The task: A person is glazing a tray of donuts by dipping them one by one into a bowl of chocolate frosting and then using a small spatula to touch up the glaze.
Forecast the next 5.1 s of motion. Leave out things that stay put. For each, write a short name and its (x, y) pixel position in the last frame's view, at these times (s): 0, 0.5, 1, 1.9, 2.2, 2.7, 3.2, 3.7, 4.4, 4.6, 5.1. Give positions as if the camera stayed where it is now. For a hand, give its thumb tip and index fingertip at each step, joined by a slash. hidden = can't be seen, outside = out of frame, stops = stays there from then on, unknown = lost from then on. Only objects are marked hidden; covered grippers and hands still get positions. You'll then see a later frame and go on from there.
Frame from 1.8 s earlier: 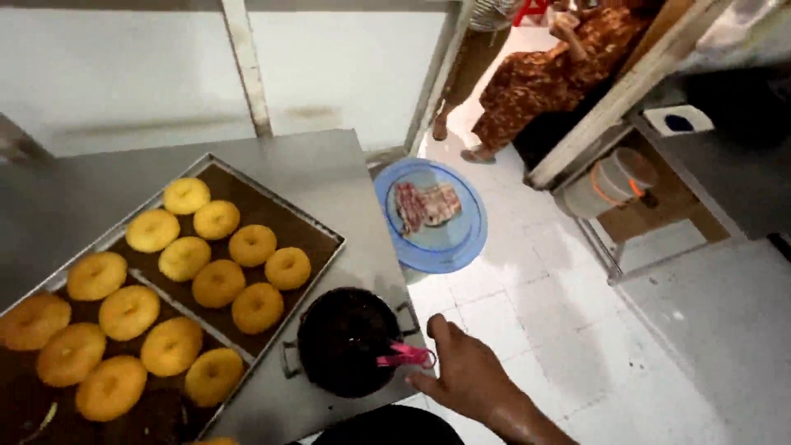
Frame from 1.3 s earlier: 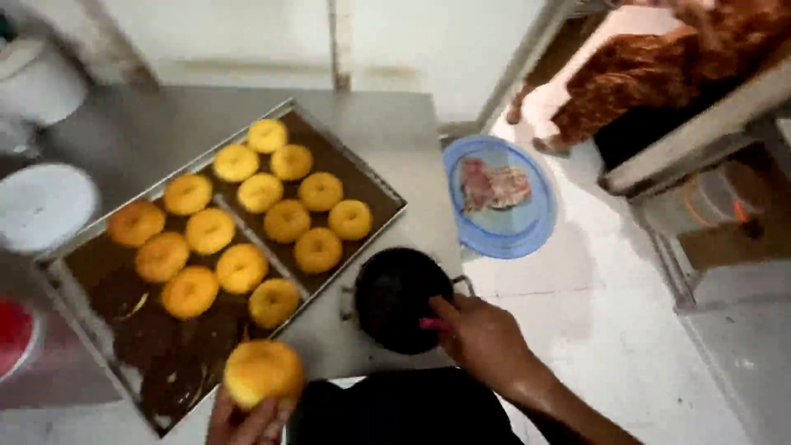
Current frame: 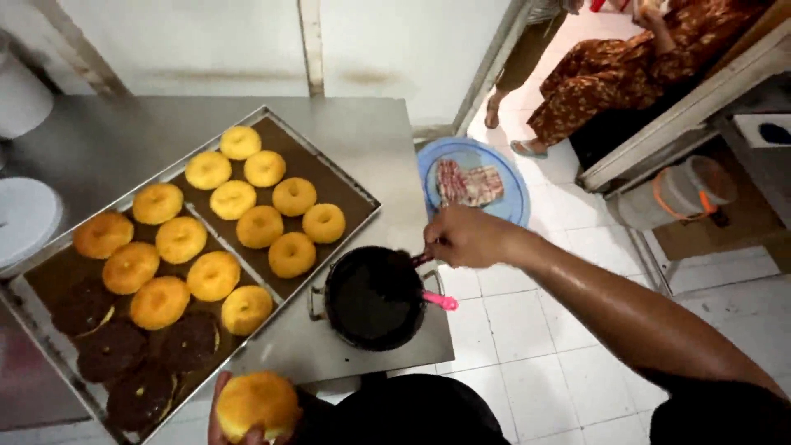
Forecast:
pink-handled spatula: (418, 260) (402, 326) (399, 331) (402, 328) (410, 323) (439, 332) (417, 305) (410, 315) (415, 325) (423, 314) (422, 310)
ring donut: (257, 407) (270, 382) (262, 383) (275, 392) (285, 385) (297, 347) (345, 293) (348, 298) (369, 326) (349, 325) (353, 333)
left hand: (267, 423)/(225, 379) (279, 407)/(240, 352) (186, 399)/(248, 339) (289, 361)/(206, 410) (235, 398)/(252, 353) (231, 351)/(280, 306) (298, 278)/(331, 245) (301, 278)/(341, 251) (332, 296)/(368, 278) (311, 299)/(353, 278) (312, 307)/(357, 286)
right hand: (424, 254)/(432, 261) (419, 362)/(405, 331) (405, 338)/(413, 343) (428, 355)/(404, 325) (419, 355)/(407, 322) (454, 340)/(437, 328) (442, 327)/(425, 305) (429, 333)/(419, 320) (441, 339)/(420, 322) (453, 339)/(431, 317) (449, 333)/(430, 316)

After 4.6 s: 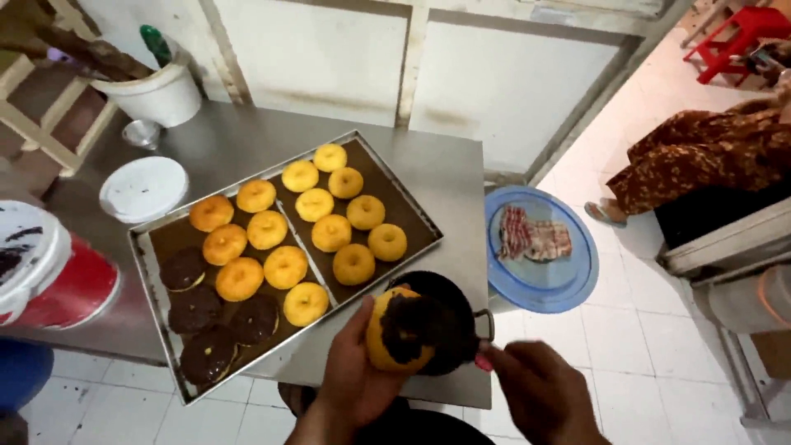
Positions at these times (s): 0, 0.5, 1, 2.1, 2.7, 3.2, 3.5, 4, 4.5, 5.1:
pink-handled spatula: (470, 344) (470, 337) (456, 355) (470, 336) (492, 322) (479, 365) (507, 356) (497, 338) (486, 325) (488, 319)
ring donut: (402, 330) (404, 339) (392, 325) (387, 332) (404, 339) (400, 364) (397, 358) (406, 362) (418, 371) (414, 362)
left hand: (373, 298)/(413, 289) (372, 305)/(415, 297) (357, 305)/(390, 288) (348, 313)/(388, 293) (369, 310)/(414, 300) (386, 319)/(423, 339) (378, 313)/(417, 328) (387, 316)/(423, 324) (393, 324)/(424, 332) (384, 317)/(421, 323)
right hand: (498, 373)/(480, 345) (496, 363)/(480, 341) (483, 378)/(466, 356) (496, 357)/(480, 336) (514, 345)/(499, 323) (499, 370)/(486, 358) (526, 367)/(513, 348) (517, 355)/(505, 334) (507, 344)/(492, 326) (504, 339)/(493, 317)

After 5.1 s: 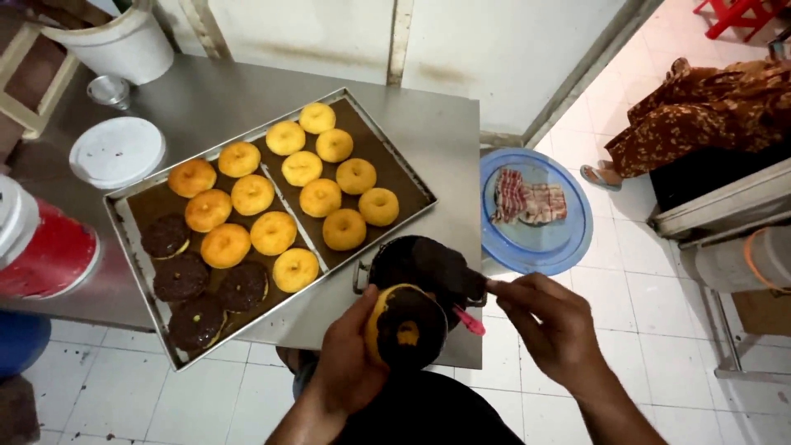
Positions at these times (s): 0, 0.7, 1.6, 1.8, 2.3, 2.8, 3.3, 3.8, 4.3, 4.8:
pink-handled spatula: (482, 286) (461, 319) (473, 333) (504, 317) (495, 306) (470, 344) (484, 344) (457, 317) (424, 340) (441, 317)
ring donut: (405, 329) (398, 301) (390, 293) (398, 294) (396, 303) (386, 300) (385, 297) (382, 288) (374, 278) (384, 275)
left hand: (375, 284)/(413, 290) (369, 279)/(404, 268) (361, 275)/(387, 250) (364, 277)/(394, 249) (366, 280)/(393, 252) (352, 290)/(392, 257) (354, 285)/(378, 253) (352, 273)/(386, 251) (346, 272)/(376, 260) (352, 272)/(377, 251)
right hand: (497, 306)/(488, 284) (479, 337)/(468, 320) (498, 349)/(485, 334) (521, 339)/(514, 319) (510, 332)/(504, 311) (482, 353)/(468, 346) (505, 356)/(492, 347) (477, 334)/(465, 317) (445, 350)/(433, 336) (456, 338)/(447, 319)

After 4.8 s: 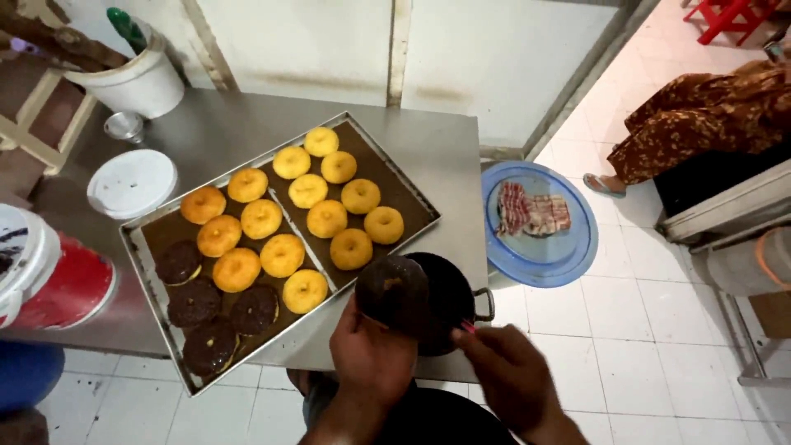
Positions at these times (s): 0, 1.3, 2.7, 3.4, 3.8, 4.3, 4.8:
pink-handled spatula: (450, 331) (469, 305) (473, 327) (493, 314) stops
ring donut: (392, 292) (385, 307) (368, 300) (312, 325) (161, 344) outside (61, 254)
left hand: (361, 291)/(384, 268) (344, 306)/(371, 278) (333, 295)/(356, 277) (267, 326)/(294, 305) (127, 339)/(133, 320) outside outside
right hand: (466, 352)/(457, 333) (480, 320)/(491, 317) (492, 346)/(470, 329) (400, 303)/(375, 280) (195, 292)/(163, 314) outside (48, 279)/(35, 272)

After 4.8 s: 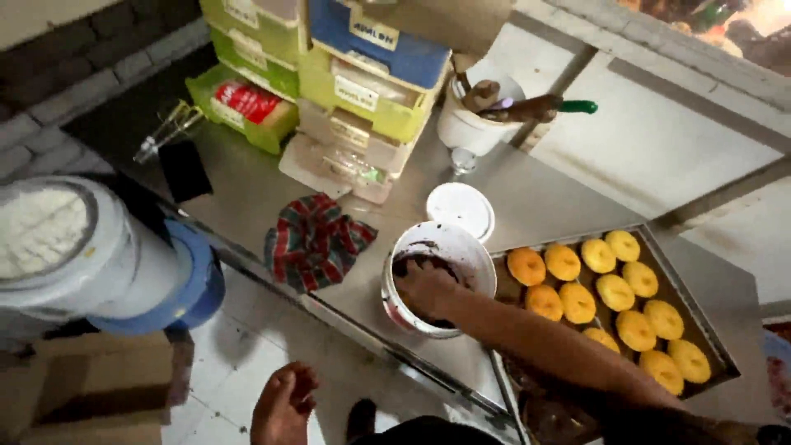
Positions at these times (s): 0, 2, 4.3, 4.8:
ring donut: (423, 272) (491, 283) stops
ring donut: hidden hidden (562, 359) (619, 394)
left hand: (289, 376)/(298, 366) (315, 330)/(292, 291) unknown
right hand: (413, 292)/(392, 276) (527, 285)/(526, 261) (541, 384)/(559, 330) (590, 434)/(607, 377)

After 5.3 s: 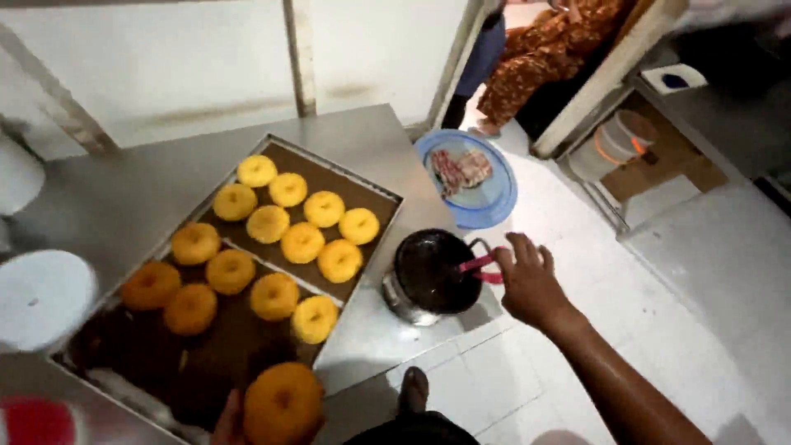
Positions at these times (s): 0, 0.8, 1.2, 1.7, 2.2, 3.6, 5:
pink-handled spatula: (467, 266) (465, 269) (458, 274) (476, 309) (504, 263) (503, 293) (462, 298)
ring donut: (283, 403) (385, 373) (338, 358) (340, 325) (423, 242) (430, 294) (408, 265)
left hand: (233, 398)/(289, 383) (344, 364)/(379, 347) (303, 357)/(327, 326) (305, 313)/(330, 299) (390, 219)/(419, 201) (408, 255)/(445, 251) (373, 259)/(404, 235)
right hand: (517, 283)/(496, 255) (489, 281)/(460, 265) (481, 293)/(460, 272) (492, 325)/(484, 318) (520, 287)/(512, 259) (527, 306)/(510, 288) (486, 317)/(473, 295)

